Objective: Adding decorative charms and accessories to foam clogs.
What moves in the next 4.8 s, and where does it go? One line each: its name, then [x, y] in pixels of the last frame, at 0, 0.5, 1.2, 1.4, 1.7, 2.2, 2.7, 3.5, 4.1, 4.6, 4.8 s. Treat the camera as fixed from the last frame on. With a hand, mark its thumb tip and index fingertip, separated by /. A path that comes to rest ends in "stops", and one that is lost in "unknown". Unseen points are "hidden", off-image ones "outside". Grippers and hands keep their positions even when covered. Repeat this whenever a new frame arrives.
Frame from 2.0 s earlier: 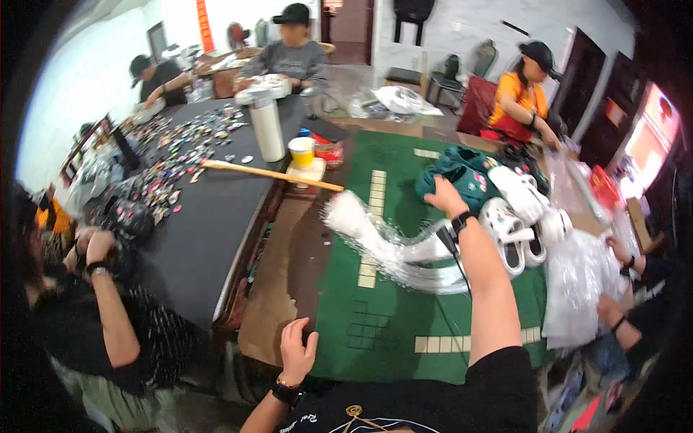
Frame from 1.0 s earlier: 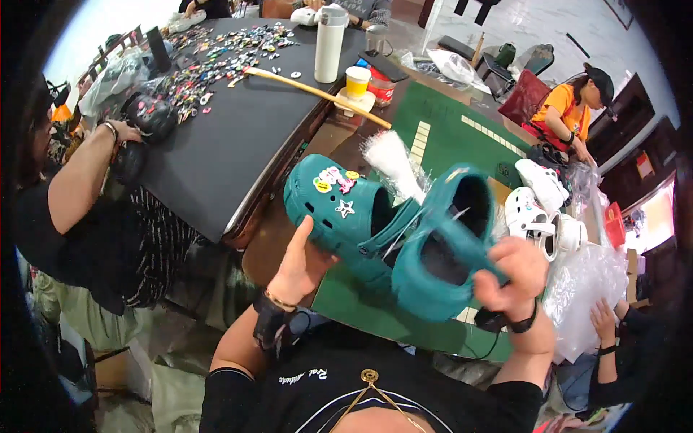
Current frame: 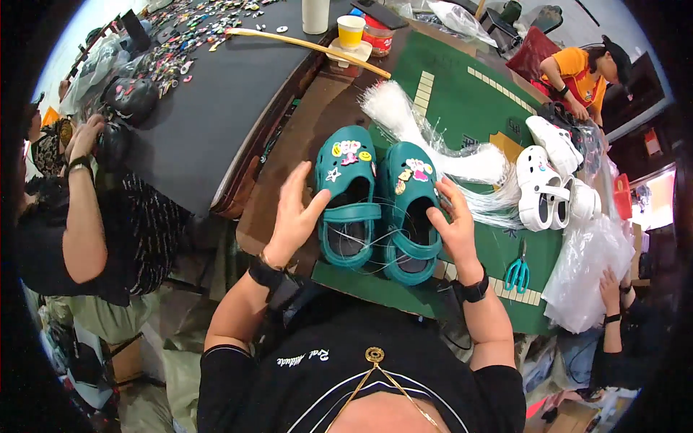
teal-handled scissors: [518, 270] [522, 259] [525, 276] [476, 310] [436, 321] [415, 312] [415, 295] [531, 259] [522, 267] [521, 270] [527, 271]
thin clear plastic string: [374, 236] [374, 236] [380, 243] [379, 242] [383, 245] [379, 248] [378, 240] [291, 241] [365, 212] [254, 198] [132, 182]
left hand: [331, 198]/[312, 165] [351, 270]/[346, 262] [364, 291]/[376, 259] [373, 282]/[374, 254] [371, 264]/[379, 246] [362, 262]/[368, 257] [358, 267]/[361, 262] [225, 220]/[244, 231] [349, 218]/[345, 209] [189, 60]/[211, 84] [32, 187]/[63, 223]
right hand: [432, 211]/[440, 184] [512, 261]/[530, 259] [516, 285]/[522, 277] [473, 328]/[465, 301] [430, 334]/[420, 318] [405, 320]/[397, 308] [403, 297]/[402, 304] [517, 265]/[530, 266] [512, 274]/[521, 274] [528, 267]/[534, 264] [530, 256]/[535, 252]

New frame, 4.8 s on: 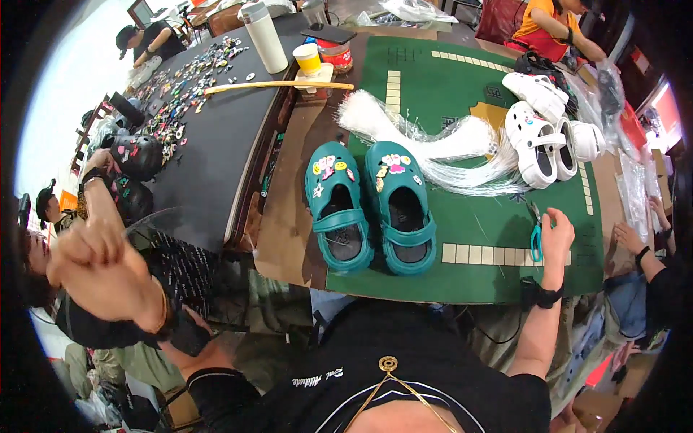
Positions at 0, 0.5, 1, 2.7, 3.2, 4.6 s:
pair of teal clogs with charms: [370, 207] [370, 207] [370, 207] [369, 208] [376, 199] [377, 186]
left hand: [76, 230]/[102, 254] [301, 319]/[298, 309] [338, 259]/[343, 253] [233, 337]/[228, 322] [362, 248]/[336, 201] [353, 221]/[347, 196]
right hand: [547, 217]/[552, 211] [466, 212]/[467, 200] [440, 220]/[428, 200] [367, 250]/[354, 218] [411, 219]/[430, 181] [549, 158]/[546, 156]

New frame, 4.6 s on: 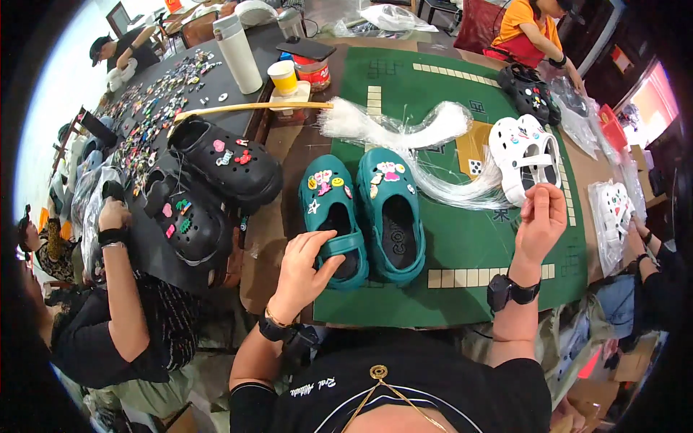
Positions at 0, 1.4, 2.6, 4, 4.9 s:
thin white plastic loop tie: [533, 186] [445, 248] [432, 250] [402, 295] [399, 230]
left hand: [340, 258]/[332, 234] [326, 248]/[325, 229] [343, 241]/[345, 222] [404, 276]/[393, 266] [407, 220]/[401, 218]
right hand: [539, 189]/[537, 187] [450, 267]/[451, 269] [436, 258]/[441, 261] [411, 310]/[413, 307] [404, 274]/[400, 267]

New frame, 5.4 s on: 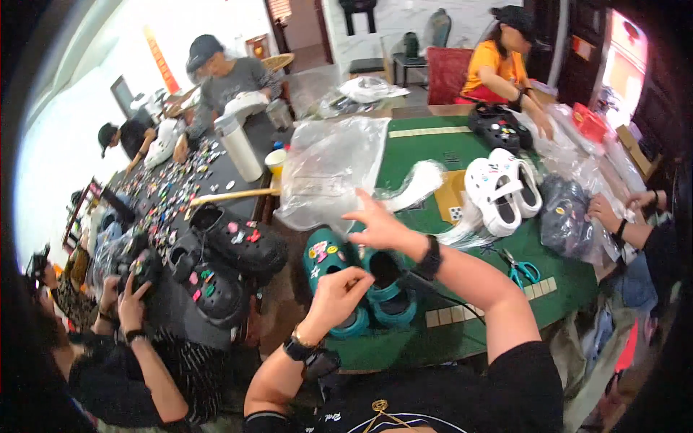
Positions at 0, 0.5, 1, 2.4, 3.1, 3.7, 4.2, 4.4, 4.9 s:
clear plastic bag: [334, 173] [535, 125] [545, 145] hidden hidden hidden hidden hidden hidden
thin white plastic loop tie: [375, 281] [361, 285] [367, 271] [345, 260] [352, 258] [349, 266] [348, 268] [350, 270] [342, 276]
left hand: [368, 280]/[366, 278] [339, 278]/[338, 280] [359, 271]/[357, 269] [354, 270]/[352, 275] [343, 267]/[345, 268] [339, 269]/[339, 269] [341, 272]/[340, 272] [345, 275]/[344, 274] [336, 277]/[336, 276]
right hand: [355, 235]/[347, 211] [557, 157]/[567, 146] [390, 270]/[381, 251] [352, 264]/[353, 262] [366, 254]/[365, 253] [360, 269]/[360, 267] [359, 269]/[359, 268] [361, 272]/[361, 271] [349, 277]/[351, 276]

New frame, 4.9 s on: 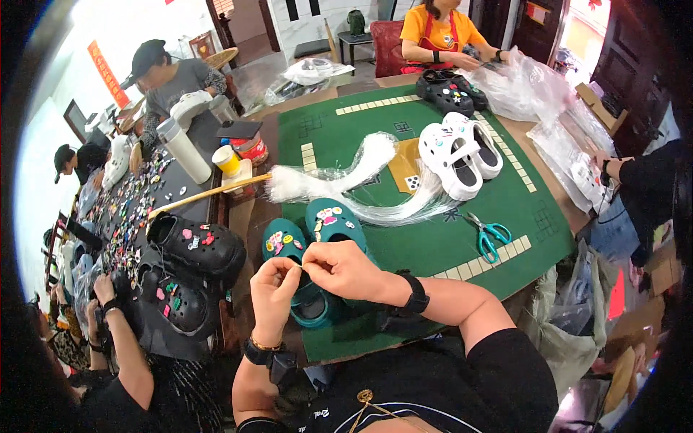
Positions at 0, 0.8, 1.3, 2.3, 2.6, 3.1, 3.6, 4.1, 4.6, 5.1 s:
pair of teal clogs with charms: [318, 258] [318, 258] [318, 258] [318, 258] [318, 258] [325, 265] [469, 173] [526, 178] stops
pair of black clogs with charms: [193, 271] [193, 271] [193, 271] [193, 271] [196, 271] [203, 264] [200, 271] [200, 275] [311, 260] [330, 267]
thin white plastic loop tie: [301, 266] [317, 274] [315, 272] hidden hidden hidden hidden hidden hidden hidden
left hand: [296, 268]/[296, 267] [314, 278]/[310, 275] [312, 277]/[307, 273] [200, 263]/[180, 253] [177, 254]/[150, 242] [186, 250]/[172, 236] [175, 265]/[162, 240] [179, 257]/[181, 250] [330, 298]/[329, 291] [342, 337]/[324, 304]
right hand: [308, 266]/[310, 265] [321, 274]/[323, 272] [322, 275]/[323, 270] [360, 244]/[355, 223] [344, 279]/[330, 244] [346, 287]/[343, 275] [528, 169]/[520, 154] [527, 180]/[532, 165] [403, 203]/[396, 188] [359, 236]/[356, 221]

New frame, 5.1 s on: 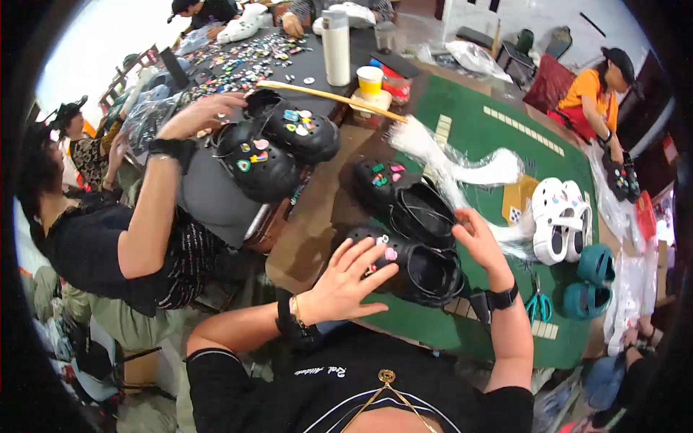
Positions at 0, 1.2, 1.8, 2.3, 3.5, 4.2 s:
thin white plastic loop tie: hidden hidden hidden hidden [503, 221] [490, 246]
left hand: [382, 305]/[395, 267] [359, 238]/[358, 205] [368, 286]/[365, 265] [382, 257]/[376, 228] [353, 256]/[355, 228] [361, 245]/[363, 220]
right hand: [453, 229]/[455, 214] [442, 280]/[453, 268] [434, 277]/[436, 264] [454, 228]/[460, 214] [502, 220]/[503, 222] [488, 251]/[489, 253]

